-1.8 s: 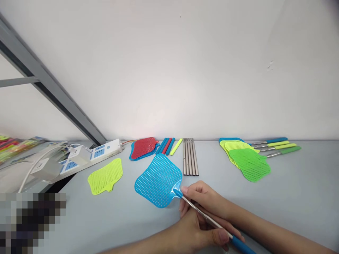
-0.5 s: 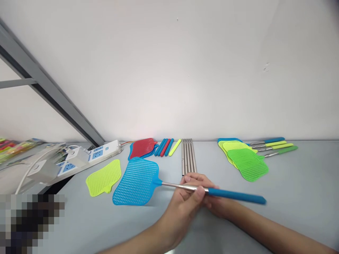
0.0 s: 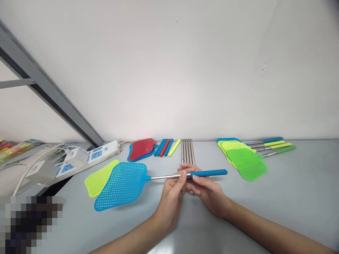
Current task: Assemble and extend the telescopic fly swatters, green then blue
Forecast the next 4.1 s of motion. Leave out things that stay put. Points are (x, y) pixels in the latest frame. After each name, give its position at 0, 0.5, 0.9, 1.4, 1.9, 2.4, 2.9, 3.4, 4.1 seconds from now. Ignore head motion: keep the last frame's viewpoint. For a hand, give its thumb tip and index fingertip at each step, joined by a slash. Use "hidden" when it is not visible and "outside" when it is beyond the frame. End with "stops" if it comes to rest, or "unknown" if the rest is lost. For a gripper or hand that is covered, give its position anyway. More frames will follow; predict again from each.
blue telescopic fly swatter: (162, 177) (170, 177) (169, 183) (170, 184) (174, 184) (177, 187) (178, 184) (178, 183) (178, 177)
left hand: (186, 172)/(200, 177) (173, 167)/(182, 186) (177, 170)/(180, 197) (181, 172)/(182, 199) (182, 172)/(183, 201) (184, 175)/(188, 210) (187, 174)/(183, 202) (188, 173)/(180, 198) (184, 169)/(178, 193)
right hand: (194, 178)/(185, 165) (206, 161)/(194, 168) (198, 167)/(189, 173) (189, 175)/(189, 180) (193, 174)/(189, 181) (188, 177)/(200, 195) (190, 175)/(201, 190) (190, 174)/(201, 189) (193, 170)/(205, 185)

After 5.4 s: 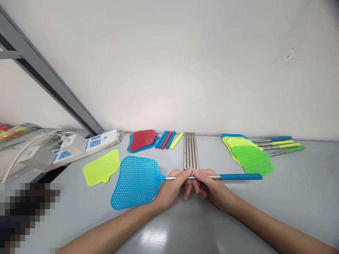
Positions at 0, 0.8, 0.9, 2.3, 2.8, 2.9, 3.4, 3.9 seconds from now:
blue telescopic fly swatter: (179, 178) (178, 178) (178, 177) (180, 170) (181, 167) (181, 168) (179, 167) (174, 174)
left hand: (191, 166)/(195, 197) (191, 167)/(193, 197) (191, 167)/(192, 196) (190, 162)/(184, 187) (187, 160)/(181, 181) (187, 160)/(181, 182) (188, 160)/(182, 183) (194, 166)/(188, 193)
right hand: (193, 169)/(200, 194) (191, 173)/(206, 188) (192, 174)/(203, 189) (200, 165)/(212, 177) (204, 163)/(217, 175) (203, 164)/(217, 175) (201, 161)/(212, 179) (194, 169)/(201, 189)

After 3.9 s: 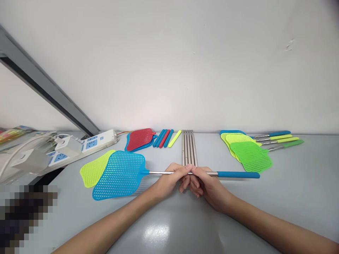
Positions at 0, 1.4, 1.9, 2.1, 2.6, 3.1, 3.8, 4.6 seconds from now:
blue telescopic fly swatter: (172, 173) (174, 168) (174, 165) (175, 163) (176, 163) (175, 168) (168, 175) (168, 174)
left hand: (192, 165)/(187, 192) (182, 152)/(186, 181) (180, 150)/(181, 176) (178, 149)/(180, 174) (177, 148)/(178, 174) (186, 158)/(179, 181) (195, 170)/(195, 192) (193, 170)/(193, 190)
right hand: (192, 167)/(199, 187) (193, 162)/(202, 178) (195, 158)/(207, 172) (196, 157)/(209, 171) (200, 156)/(213, 169) (198, 158)/(209, 177) (194, 163)/(200, 186) (193, 164)/(200, 185)

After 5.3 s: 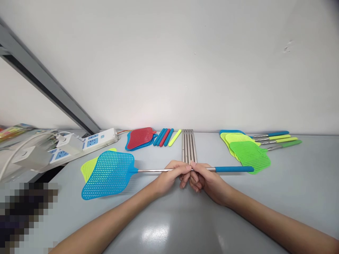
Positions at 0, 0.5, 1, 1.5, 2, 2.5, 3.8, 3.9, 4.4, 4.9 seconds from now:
left hand: (191, 167)/(191, 186) (191, 166)/(188, 186) (192, 166)/(189, 186) (192, 166)/(191, 186) (192, 167)/(191, 185) (193, 167)/(190, 186) (191, 166)/(190, 185) (191, 167)/(190, 186) (191, 166)/(191, 185) (189, 165)/(183, 178)

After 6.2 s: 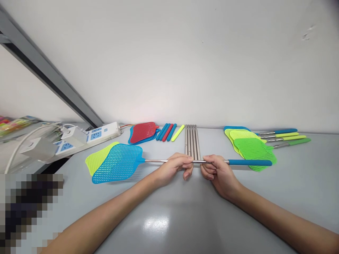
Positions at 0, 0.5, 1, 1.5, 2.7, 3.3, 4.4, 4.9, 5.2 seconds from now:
blue telescopic fly swatter: (179, 161) (180, 161) (174, 163) (172, 167) stops
left hand: (193, 159)/(183, 169) (192, 158)/(183, 169) (195, 160)/(186, 175) (193, 166)/(186, 179) (192, 164)/(193, 182) (191, 156)/(195, 182) (193, 156)/(199, 181) (192, 156)/(195, 182) (193, 156)/(196, 182)
right hand: (204, 157)/(218, 170) (205, 156)/(219, 169) (198, 158)/(208, 175) (192, 162)/(202, 182) (193, 161)/(203, 178) stops

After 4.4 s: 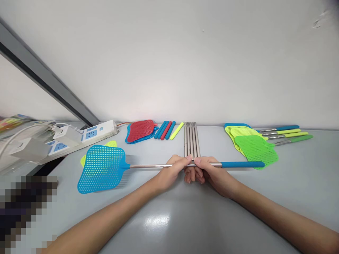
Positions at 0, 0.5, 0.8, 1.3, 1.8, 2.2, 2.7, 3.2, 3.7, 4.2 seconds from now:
blue telescopic fly swatter: (170, 166) (170, 165) (170, 165) (170, 164) (170, 163) (171, 162) (172, 161) (174, 162) (178, 161) (180, 160)
left hand: (192, 155)/(199, 181) (192, 155)/(195, 183) (192, 156)/(195, 182) (191, 155)/(194, 183) (190, 155)/(188, 181) (191, 154)/(186, 177) (191, 155)/(183, 174) (193, 156)/(180, 171) (193, 155)/(180, 170) (189, 154)/(177, 170)
right hand: (194, 160)/(202, 178) (194, 160)/(203, 179) (194, 160)/(202, 179) (195, 158)/(203, 177) (195, 157)/(210, 170) (196, 157)/(211, 168) (198, 157)/(212, 169) (201, 158)/(216, 170) (203, 157)/(219, 169) (204, 156)/(220, 167)

